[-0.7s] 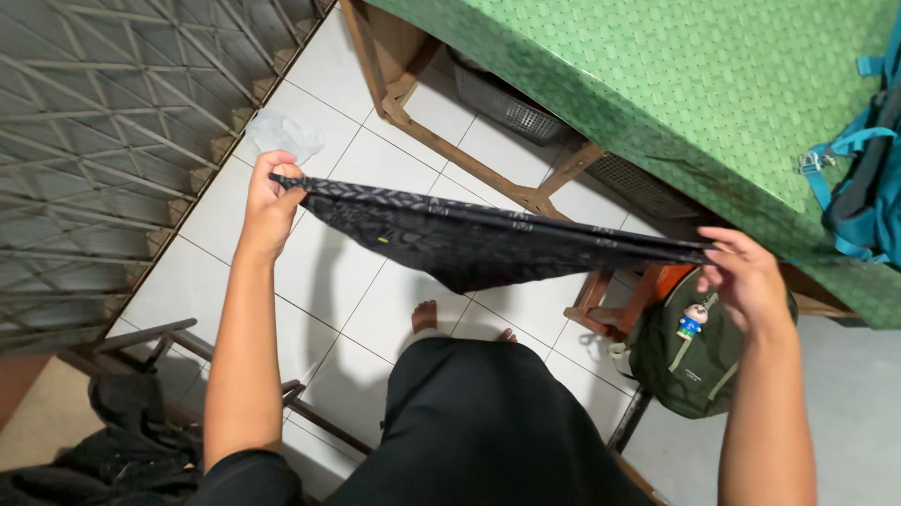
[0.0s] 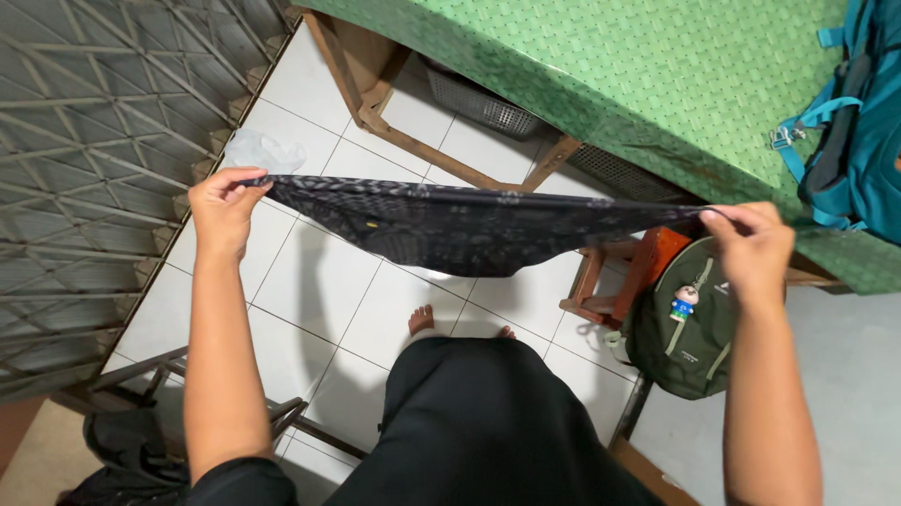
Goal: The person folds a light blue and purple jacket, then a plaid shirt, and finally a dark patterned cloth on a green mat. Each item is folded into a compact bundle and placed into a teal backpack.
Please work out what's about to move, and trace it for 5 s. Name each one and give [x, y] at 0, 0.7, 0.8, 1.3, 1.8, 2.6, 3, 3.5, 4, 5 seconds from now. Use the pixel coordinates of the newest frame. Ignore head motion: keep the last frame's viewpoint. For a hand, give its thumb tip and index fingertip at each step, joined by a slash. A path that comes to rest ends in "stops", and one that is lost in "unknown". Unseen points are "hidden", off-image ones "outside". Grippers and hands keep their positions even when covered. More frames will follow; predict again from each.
dark patterned cloth: [472, 229] [465, 226] [470, 227] [490, 226] [503, 221] [520, 233] [516, 224] [560, 238] [604, 276] [666, 285]
left hand: [270, 186]/[264, 174] [261, 176]/[254, 159] [258, 171]/[251, 154] [320, 171]/[318, 175] [284, 168]/[281, 163] [542, 160]/[550, 161] [548, 163]/[556, 124] [495, 217]/[521, 183] [530, 265]/[528, 254] [601, 282]/[609, 228]
right hand: [707, 220]/[712, 210] [704, 249]/[711, 239] [708, 254]/[718, 247] [686, 209]/[691, 215] [767, 229]/[786, 227] [560, 172]/[564, 161] [552, 180]/[555, 159] [645, 208]/[653, 200] [714, 242]/[723, 236] [772, 290]/[783, 293]

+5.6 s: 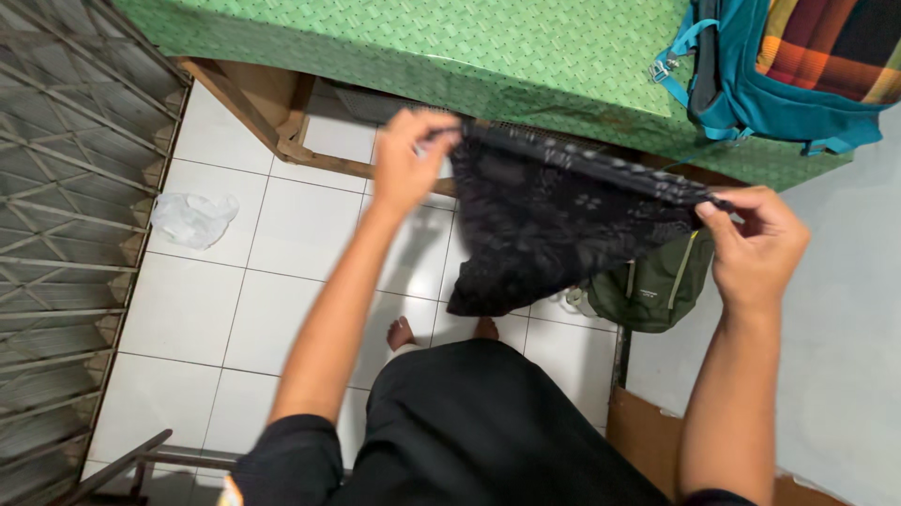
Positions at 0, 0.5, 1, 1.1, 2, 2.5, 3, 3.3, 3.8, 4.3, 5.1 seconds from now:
dark patterned cloth: [556, 211] [468, 191] [410, 98] [411, 73] outside outside outside outside outside outside [449, 95]
left hand: [452, 141]/[451, 126] [336, 108]/[342, 106] [297, 25]/[301, 28] [295, 1]/[302, 8] outside outside outside outside outside outside [352, 130]/[364, 132]
right hand: [710, 202]/[723, 203] [606, 174]/[619, 181] [547, 99]/[563, 100] [550, 72]/[565, 76] outside outside outside outside outside/[550, 3] outside/[534, 1] [520, 179]/[518, 167]

